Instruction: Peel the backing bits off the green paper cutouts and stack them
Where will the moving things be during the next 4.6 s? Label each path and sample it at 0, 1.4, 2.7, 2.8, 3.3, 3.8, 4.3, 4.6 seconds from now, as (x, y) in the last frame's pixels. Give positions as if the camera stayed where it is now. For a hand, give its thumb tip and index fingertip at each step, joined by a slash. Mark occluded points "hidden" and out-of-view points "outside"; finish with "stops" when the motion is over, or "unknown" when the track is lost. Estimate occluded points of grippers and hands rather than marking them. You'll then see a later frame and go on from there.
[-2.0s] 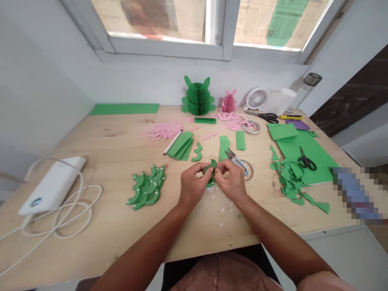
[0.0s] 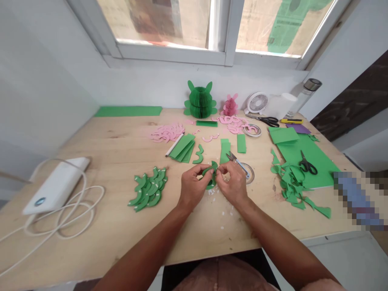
wavy green paper cutout stack: (212, 174) (206, 169) (207, 160) (207, 160) (209, 159) stops
left hand: (212, 172)/(213, 170) (207, 165)/(205, 165) (214, 172)/(212, 169) (213, 171)/(211, 168) (212, 171)/(211, 168) (213, 172)/(213, 171) stops
right hand: (220, 172)/(220, 175) (210, 178)/(213, 179) (217, 170)/(217, 172) (217, 170)/(218, 170) (217, 172)/(216, 174) stops

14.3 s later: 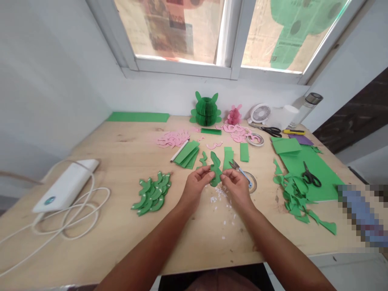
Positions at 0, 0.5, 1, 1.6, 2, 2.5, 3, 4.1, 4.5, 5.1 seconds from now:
wavy green paper cutout stack: (215, 169) (213, 170) (214, 171) (218, 176) (220, 177) (219, 177) (219, 178) (215, 181) (213, 183) (212, 184)
left hand: (215, 173)/(214, 170) (215, 175)/(211, 175) (213, 174)/(213, 170) (218, 177)/(218, 178) (220, 179)/(218, 177) (218, 178)/(218, 176) (217, 178)/(217, 179) (217, 177)/(216, 169) (215, 175)/(213, 173) (213, 175)/(211, 175)
right hand: (221, 176)/(222, 178) (220, 178)/(219, 180) (218, 178)/(221, 180) (220, 176)/(221, 177) (221, 175)/(223, 177) (221, 175)/(223, 177) (221, 176)/(223, 177) (218, 177)/(221, 181) (217, 178)/(219, 181) (215, 180)/(217, 183)

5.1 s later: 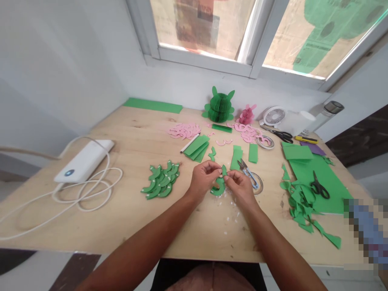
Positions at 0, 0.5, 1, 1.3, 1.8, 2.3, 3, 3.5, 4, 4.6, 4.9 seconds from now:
wavy green paper cutout stack: (221, 180) (220, 181) (219, 183) (220, 183) (228, 176) (223, 167) (231, 163) (232, 163) (233, 162) stops
left hand: (223, 172)/(221, 171) (223, 169)/(220, 169) (222, 169)/(219, 169) (222, 167)/(220, 168) (227, 176)/(226, 175) (222, 168)/(219, 167) (228, 178)/(227, 168) (228, 177)/(227, 168) (227, 179)/(228, 168) (226, 175)/(225, 170) (226, 173)/(225, 168)
right hand: (224, 177)/(225, 180) (223, 177)/(225, 180) (222, 179)/(224, 183) (223, 178)/(225, 182) (232, 171)/(234, 175) (225, 176)/(227, 172) (231, 172)/(235, 173) (231, 173)/(233, 175) (231, 172)/(234, 176) (228, 174)/(230, 178) (230, 173)/(235, 181)

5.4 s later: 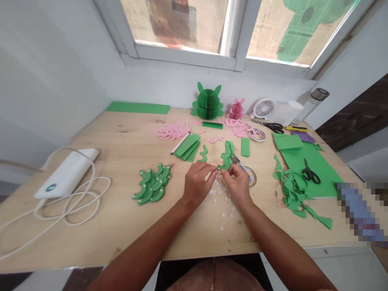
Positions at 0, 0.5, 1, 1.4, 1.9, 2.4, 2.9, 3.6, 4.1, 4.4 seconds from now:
right hand: (223, 169)/(230, 179) (222, 171)/(228, 180) (222, 171)/(228, 180) (222, 171)/(228, 180) (221, 172)/(227, 180) (223, 170)/(229, 179) (222, 172)/(226, 179) (221, 171)/(227, 179) (225, 167)/(226, 171) (222, 169)/(224, 174)

